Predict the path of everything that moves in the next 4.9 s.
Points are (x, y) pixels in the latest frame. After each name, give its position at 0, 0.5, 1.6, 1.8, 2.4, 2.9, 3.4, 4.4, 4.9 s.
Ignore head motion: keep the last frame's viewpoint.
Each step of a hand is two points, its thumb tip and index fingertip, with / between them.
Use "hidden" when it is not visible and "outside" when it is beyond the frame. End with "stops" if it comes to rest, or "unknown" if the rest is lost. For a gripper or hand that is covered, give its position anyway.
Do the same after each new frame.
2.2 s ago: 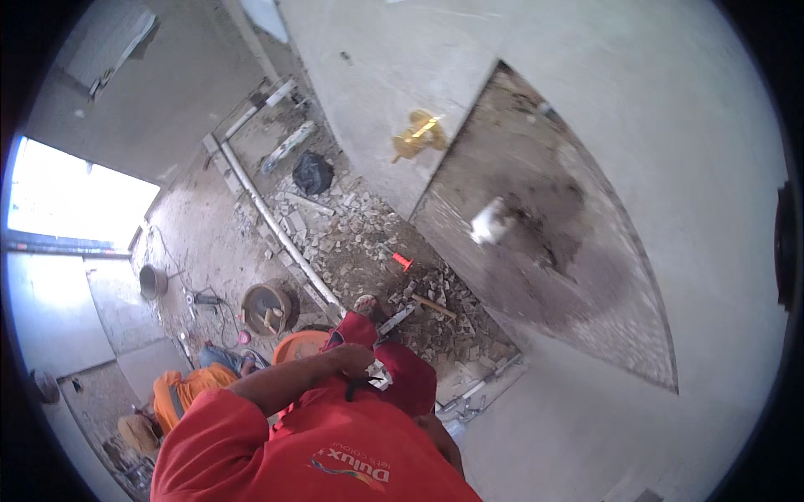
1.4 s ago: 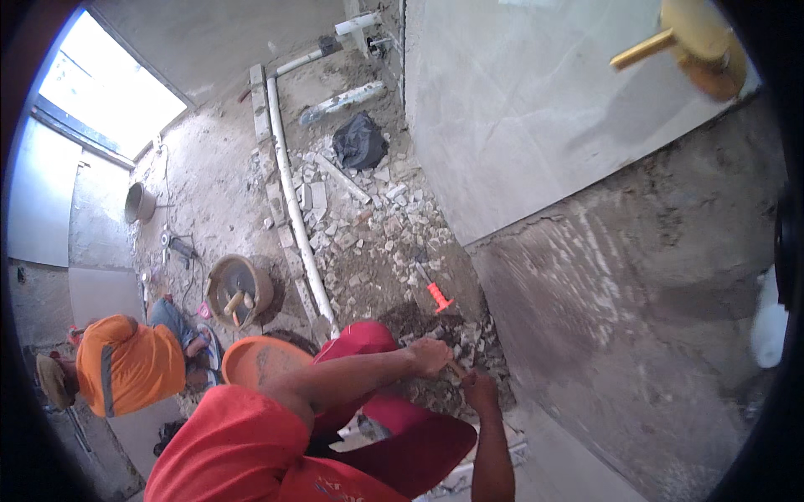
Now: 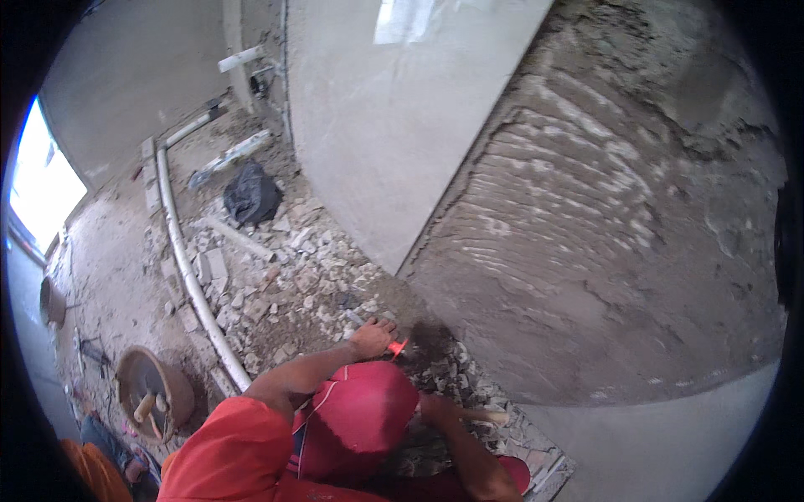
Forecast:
chisel with orange hand guard: (396, 348) (430, 281) (632, 413) (632, 412) (637, 405) (646, 399) (646, 397) (646, 385) (649, 382)
hammer with wooden handle: (475, 415) (498, 404) outside (578, 476) (586, 491) (607, 495) (607, 477) (610, 464) (622, 488)
left hand: (387, 345)/(393, 335) (440, 297)/(441, 287) (625, 413)/(631, 404) (625, 412)/(631, 400) (630, 402)/(636, 392) (637, 392)/(644, 383) (641, 388)/(653, 378) (637, 379)/(641, 370) (638, 376)/(645, 367)
right hand: (421, 412)/(423, 405) (451, 384)/(458, 373) outside/(566, 497) (576, 481)/(572, 467) (589, 499)/(578, 487) outside/(605, 489) (617, 481)/(609, 469) (635, 462)/(613, 454) (649, 493)/(633, 483)

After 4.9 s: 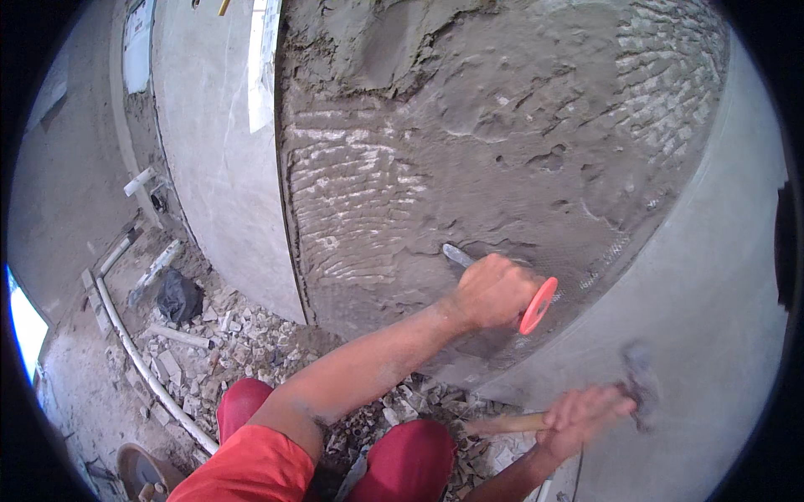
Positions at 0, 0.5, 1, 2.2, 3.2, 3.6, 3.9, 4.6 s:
chisel with orange hand guard: (531, 302) (517, 314) (514, 316) (521, 307) (506, 307) (494, 312) (510, 312) (495, 310)
hammer with wooden handle: (578, 413) (575, 430) (541, 414) (554, 414) (534, 393) (517, 395) (537, 409) (552, 425)
left hand: (523, 305)/(526, 293) (513, 314)/(515, 300) (510, 319)/(511, 302) (514, 310)/(516, 297) (504, 309)/(504, 294) (496, 316)/(496, 300) (504, 312)/(506, 296) (494, 315)/(491, 298)
right hand: (624, 403)/(593, 403) (605, 433)/(575, 421) (567, 405)/(545, 406) (602, 412)/(573, 398) (554, 375)/(526, 387) (542, 395)/(518, 399) (557, 403)/(529, 403) (591, 434)/(562, 423)

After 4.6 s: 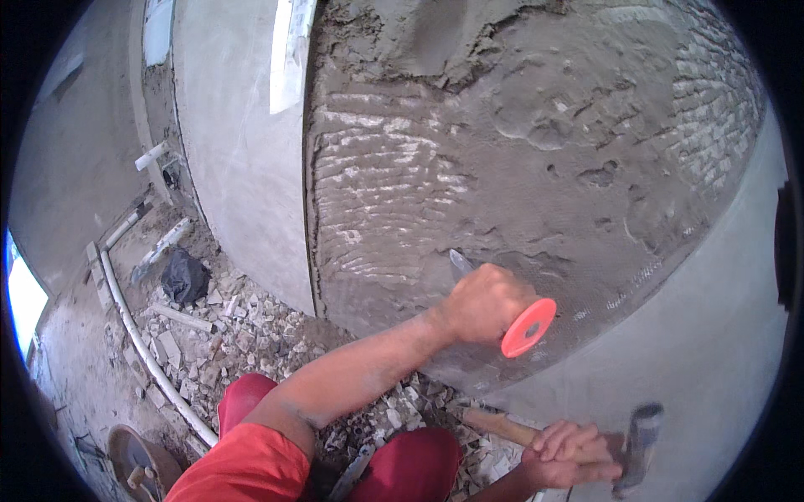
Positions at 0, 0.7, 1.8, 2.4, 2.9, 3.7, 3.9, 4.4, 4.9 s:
chisel with orange hand guard: (523, 323) (515, 321) (509, 319) (507, 320) (505, 305) (499, 305) (487, 298) (484, 334) (504, 361)
hammer with wooden handle: (568, 444) (540, 423) (549, 423) (525, 407) (535, 402) (540, 416) (521, 385) (548, 434) (534, 456)
left hand: (521, 328)/(520, 311) (516, 326)/(512, 310) (507, 322)/(506, 307) (502, 323)/(500, 309) (509, 313)/(504, 299) (503, 313)/(496, 297) (491, 309)/(487, 295) (488, 346)/(484, 331) (516, 360)/(517, 350)
right hand: (604, 455)/(578, 443) (555, 431)/(540, 417) (579, 417)/(552, 415) (552, 410)/(540, 402) (554, 387)/(537, 393) (562, 390)/(539, 403) (545, 363)/(527, 383) (569, 412)/(559, 416) (541, 456)/(537, 440)

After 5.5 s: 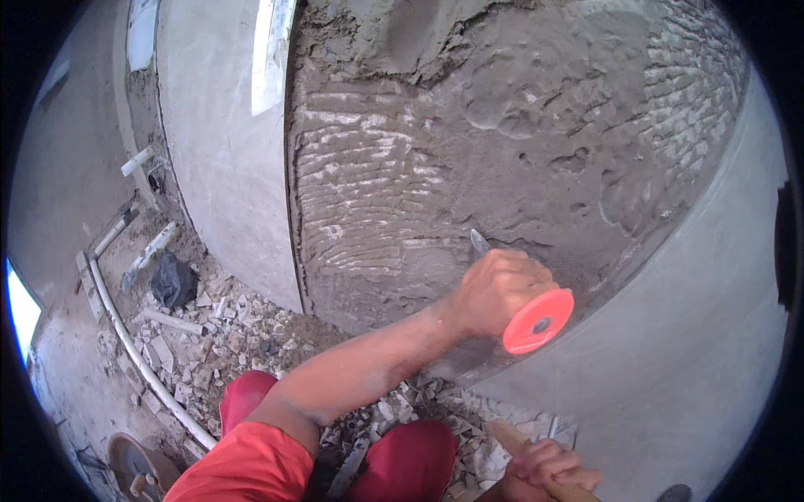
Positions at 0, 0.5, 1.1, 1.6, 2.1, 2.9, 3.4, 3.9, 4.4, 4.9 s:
chisel with orange hand guard: (531, 315) (539, 308) (543, 294) (547, 293) (544, 293) (538, 288) (526, 293) (516, 297) (527, 287) (512, 286)
hammer with wooden handle: (565, 484) (567, 471) (558, 396) (577, 415) (594, 434) (578, 415) (585, 436) (569, 460) (533, 379) (533, 381)
left hand: (544, 314)/(541, 302) (545, 310)/(554, 291) (550, 296)/(546, 285) (550, 290)/(550, 277) (550, 287)/(547, 277) (542, 287)/(542, 272) (531, 292)/(533, 276) (525, 300)/(530, 279) (527, 289)/(529, 274) (518, 285)/(518, 271)
right hand: (560, 489)/(543, 478) (532, 461)/(526, 433) (534, 407)/(521, 410) (576, 415)/(551, 408) (597, 434)/(564, 423) (580, 418)/(550, 405) (588, 435)/(554, 425) (543, 457)/(528, 434) (525, 403)/(512, 398) (518, 389)/(500, 390)

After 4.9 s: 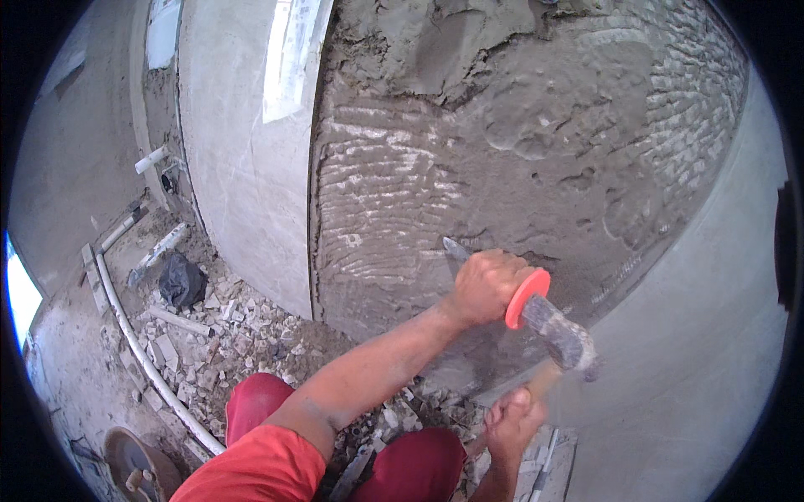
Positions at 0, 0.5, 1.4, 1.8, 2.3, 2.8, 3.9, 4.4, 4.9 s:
chisel with orange hand guard: (521, 295) (509, 295) (500, 306) (492, 292) (526, 319) (525, 306) (519, 308) (544, 308) (536, 305)
hammer with wooden handle: (539, 385) (552, 396) (513, 396) (518, 382) (553, 455) (539, 401) (554, 425) (544, 409) (549, 419)
left hand: (526, 294)/(526, 280) (520, 293)/(516, 282) (508, 311)/(511, 296) (499, 297)/(496, 285) (531, 315)/(539, 301) (531, 311)/(533, 295) (527, 307)/(528, 295) (552, 308)/(557, 294) (546, 306)/(554, 290)
right hand: (525, 393)/(507, 395) (538, 402)/(513, 404) (500, 406)/(491, 412) (507, 392)/(496, 402) (538, 447)/(531, 429) (520, 400)/(511, 410) (544, 432)/(526, 427) (530, 411)/(516, 412) (535, 437)/(519, 423)

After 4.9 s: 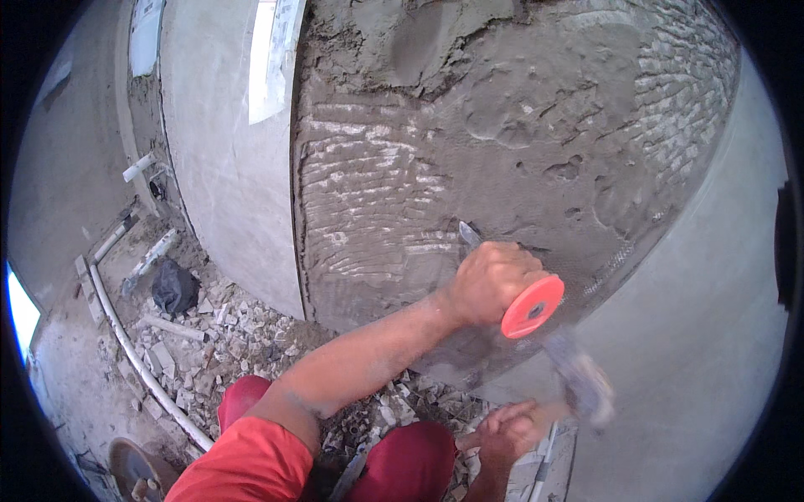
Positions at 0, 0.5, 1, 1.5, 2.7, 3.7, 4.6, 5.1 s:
chisel with orange hand guard: (526, 301) (535, 297) (540, 293) (542, 289) (533, 285) (497, 331) (539, 300) (540, 294)
hammer with wooden handle: (544, 415) (565, 436) (581, 444) (570, 425) (573, 426) (555, 441) (556, 476) (565, 465)
left hand: (536, 301)/(544, 285) (542, 294)/(543, 282) (546, 288)/(542, 280) (544, 285)/(538, 278) (534, 285)/(535, 270) (509, 325)/(518, 310) (547, 294)/(549, 282) (545, 290)/(548, 275)
right hand: (530, 434)/(514, 420) (555, 439)/(534, 428) (567, 428)/(551, 417) (563, 420)/(537, 405) (557, 413)/(533, 406) (549, 454)/(527, 426) (544, 482)/(545, 450) (545, 456)/(538, 424)

